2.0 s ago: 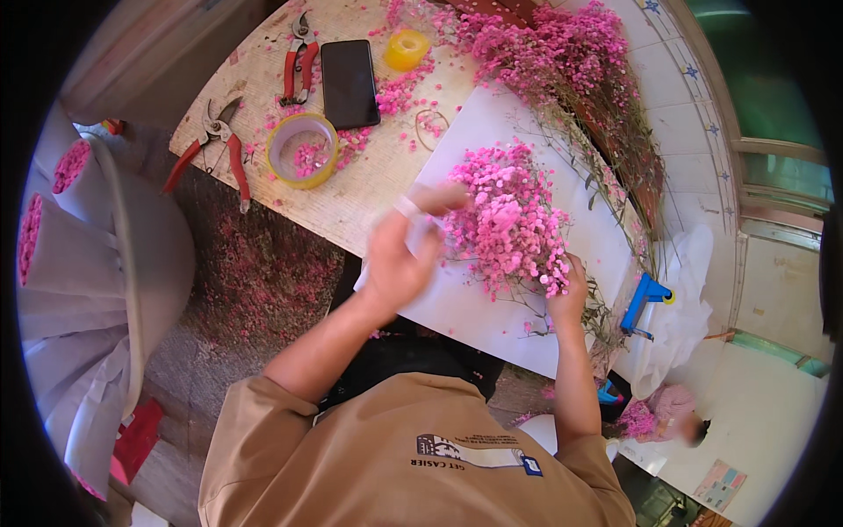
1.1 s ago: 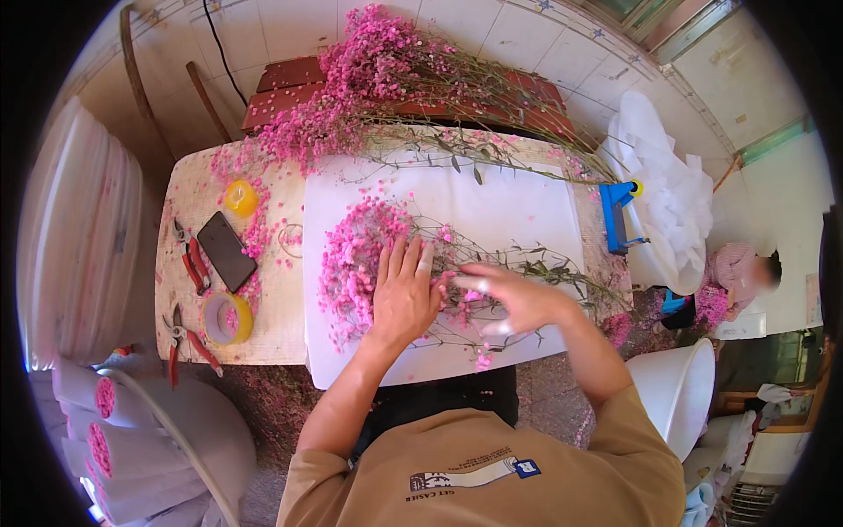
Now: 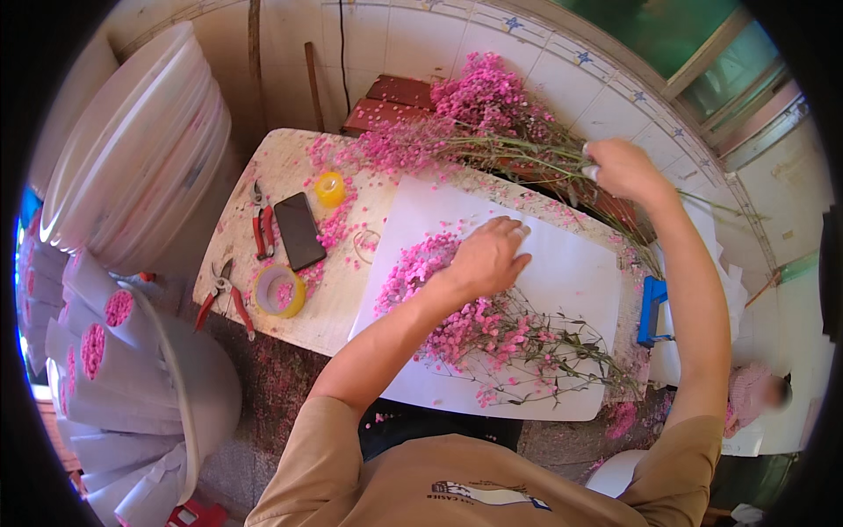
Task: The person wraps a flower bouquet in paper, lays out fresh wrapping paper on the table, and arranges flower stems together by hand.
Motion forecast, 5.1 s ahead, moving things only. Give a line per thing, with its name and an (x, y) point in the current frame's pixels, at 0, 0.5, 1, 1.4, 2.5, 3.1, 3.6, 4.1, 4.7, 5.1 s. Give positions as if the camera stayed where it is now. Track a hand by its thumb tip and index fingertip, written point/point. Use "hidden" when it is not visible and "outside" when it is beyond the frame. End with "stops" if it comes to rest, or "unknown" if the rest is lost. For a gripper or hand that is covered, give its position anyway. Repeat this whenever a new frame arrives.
pink baby's breath sprig: (448, 148) (478, 95) (642, 67) (599, 332) (630, 416) (630, 427) (619, 419) (614, 427) (580, 412) (564, 412)
left hand: (524, 260)/(523, 230) (498, 199)/(500, 161) (598, 222)/(597, 164) (599, 371)/(600, 333) (601, 426)/(613, 391) (591, 416)/(600, 411) (576, 460)/(580, 459) (592, 434)/(584, 438) (502, 447)/(499, 450) (548, 450)/(565, 405)
right hand: (595, 176)/(596, 163) (667, 87)/(669, 75) (784, 337)/(768, 335) (563, 472)/(576, 435) (583, 444)/(610, 396) (593, 435)/(602, 390) (600, 432)/(599, 391) (599, 430)/(591, 394) (585, 441)/(575, 402) (569, 439)/(559, 401)

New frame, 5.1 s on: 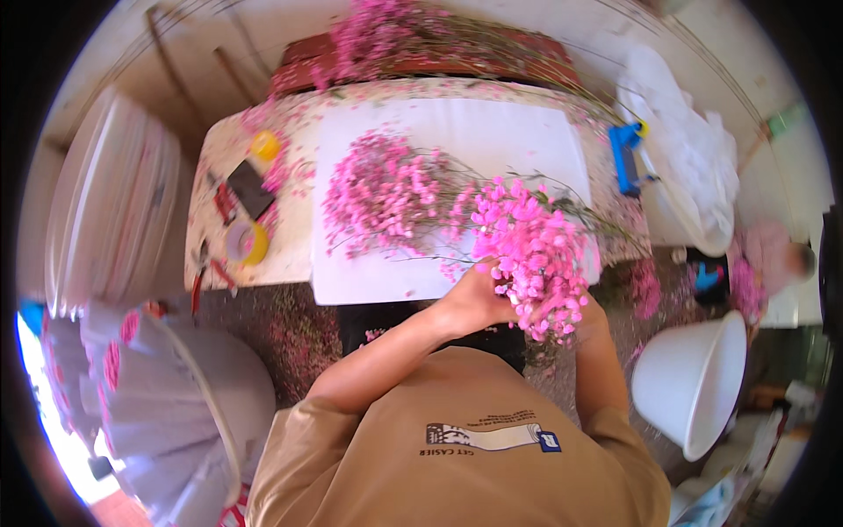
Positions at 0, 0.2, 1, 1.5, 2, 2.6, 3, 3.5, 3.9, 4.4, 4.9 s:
pink baby's breath sprig: (533, 261) (501, 243) (448, 138) (420, 189) hidden hidden hidden hidden hidden hidden hidden
pink baby's breath sprig: hidden hidden hidden hidden hidden (401, 34) outside (406, 179) (453, 182) (463, 194) hidden
left hand: (528, 307)/(531, 253) (512, 260)/(509, 232) (404, 219)/(383, 188) (403, 234)/(401, 196) (423, 200)/(406, 163) (422, 203)/(408, 166) (438, 180)/(410, 131) (378, 196)/(387, 168) (422, 283)/(422, 276) (432, 204)/(418, 170) (424, 212)/(416, 176)
right hand: (560, 297)/(541, 263) (542, 313)/(549, 243) (495, 156)/(484, 133) (447, 186)/(439, 176) (459, 113)/(453, 95) (498, 29)/(505, 25) unknown

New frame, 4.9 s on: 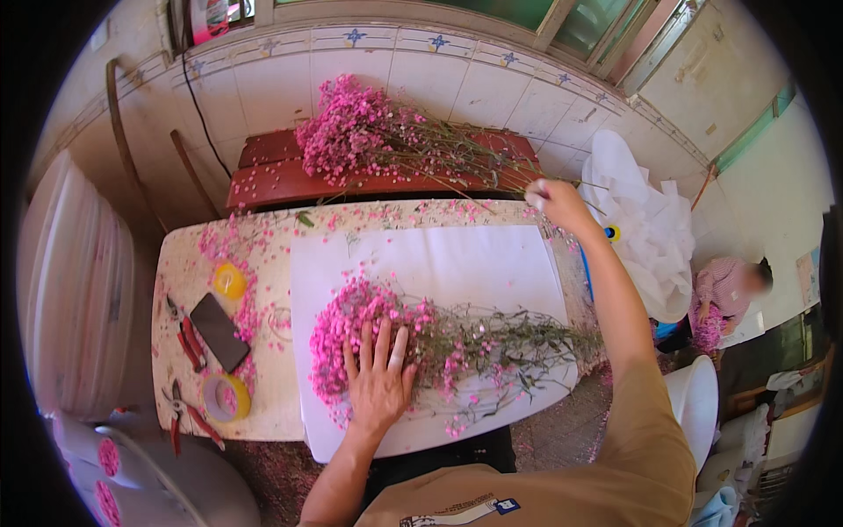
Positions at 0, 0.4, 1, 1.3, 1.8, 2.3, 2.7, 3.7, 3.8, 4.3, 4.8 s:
pink baby's breath sprig: hidden (388, 134) (383, 118) (389, 77) (372, 98) (390, 208) (404, 282) (416, 312) (415, 316) (388, 338) hidden
left hand: (415, 367)/(404, 330) (413, 377)/(402, 339) (413, 370)/(403, 334) (414, 370)/(403, 333) (467, 193)/(472, 150) (442, 229)/(440, 217) (418, 321)/(419, 260) (440, 348)/(433, 326) (433, 354)/(424, 332) (331, 401)/(294, 371) (403, 370)/(386, 335)
right hand: (532, 201)/(531, 194) (492, 162)/(489, 155) (511, 99)/(512, 96) outside outside unknown

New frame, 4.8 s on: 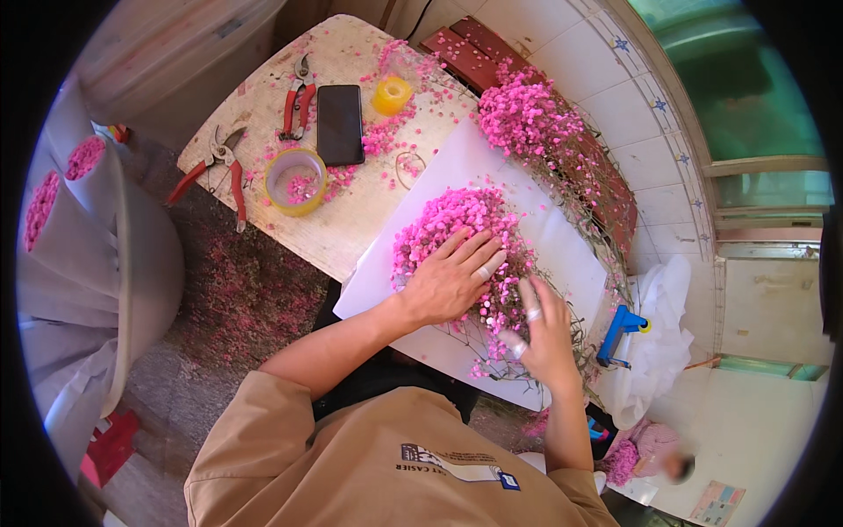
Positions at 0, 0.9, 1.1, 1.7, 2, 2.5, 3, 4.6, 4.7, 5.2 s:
pink baby's breath sprig: hidden (537, 139) (558, 124) (604, 83) (627, 63) (570, 241) (497, 220) hidden hidden hidden
pink baby's breath sprig: hidden hidden hidden hidden hidden hidden hidden (532, 142) (528, 142) (597, 118)
left hand: (489, 288)/(505, 251) (516, 296)/(529, 264) (522, 296)/(530, 264) (559, 173)/(562, 141) (623, 183)/(610, 157) (587, 280)/(591, 273) (481, 294)/(494, 254) (543, 230)/(548, 207) (541, 214)/(550, 192) (587, 197)/(606, 175)
right hand: (499, 332)/(522, 281) (599, 229)/(604, 230) (662, 196)/(662, 201) unknown

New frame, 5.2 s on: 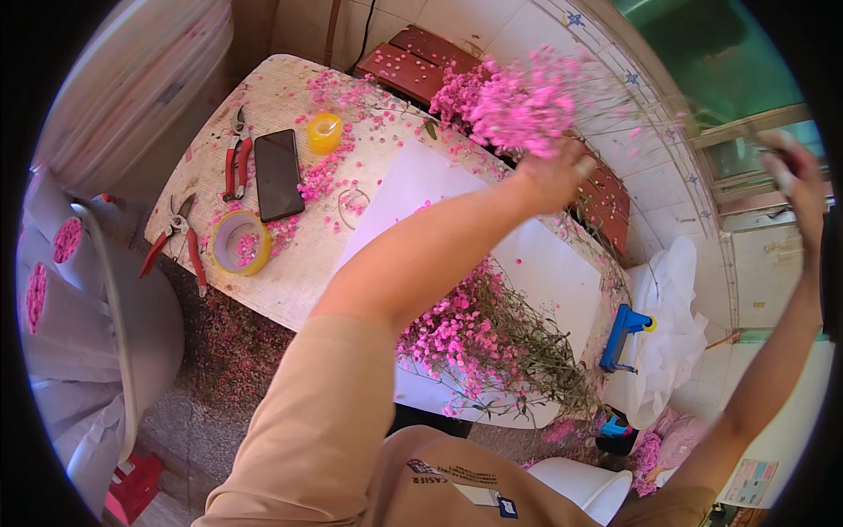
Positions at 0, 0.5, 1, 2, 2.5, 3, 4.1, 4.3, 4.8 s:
pink baby's breath sprig: (553, 112) (570, 143) (603, 238) (451, 271) hidden hidden hidden hidden hidden
left hand: (561, 202)/(580, 173) (592, 200)/(602, 159) (607, 229)/(599, 184) (412, 351)/(419, 316) (457, 315)/(478, 275) (474, 312)/(492, 278) (529, 324)/(554, 293) (520, 346)/(548, 319) (530, 352)/(554, 331)
right hand: (766, 160)/(761, 143) (685, 327)/(678, 316) (628, 339)/(635, 307) (477, 322)/(479, 285) (484, 352)/(499, 311) (585, 247)/(593, 236) (587, 234)/(590, 216) (562, 278)/(576, 262) (584, 267)/(581, 264)

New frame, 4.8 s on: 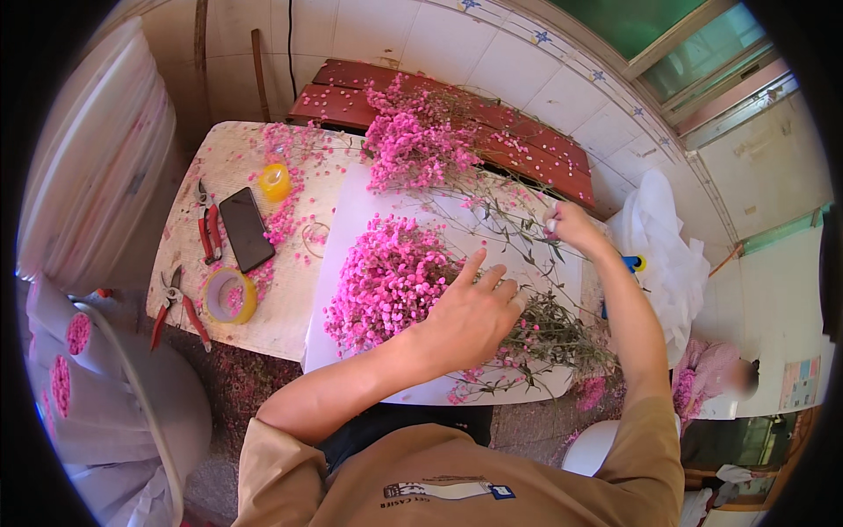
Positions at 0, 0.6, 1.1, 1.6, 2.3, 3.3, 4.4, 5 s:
pink baby's breath sprig: (437, 155) (434, 134) hidden hidden (481, 263) (347, 255) hidden hidden
pink baby's breath sprig: hidden hidden hidden (413, 157) (413, 157) (413, 157) (511, 54) (543, 6)
pink baby's breath sprig: hidden hidden (411, 184) (411, 184) (411, 184) (411, 184) (488, 172) (448, 168)
left hand: (503, 322)/(520, 294) (540, 235)/(549, 203) (470, 194)/(477, 170) (520, 194)/(531, 145) (532, 249)/(521, 220) (472, 303)/(469, 251) (491, 267)/(471, 225) (497, 203)/(512, 180)
right hand: (546, 227)/(543, 225) (596, 130)/(592, 115) unknown

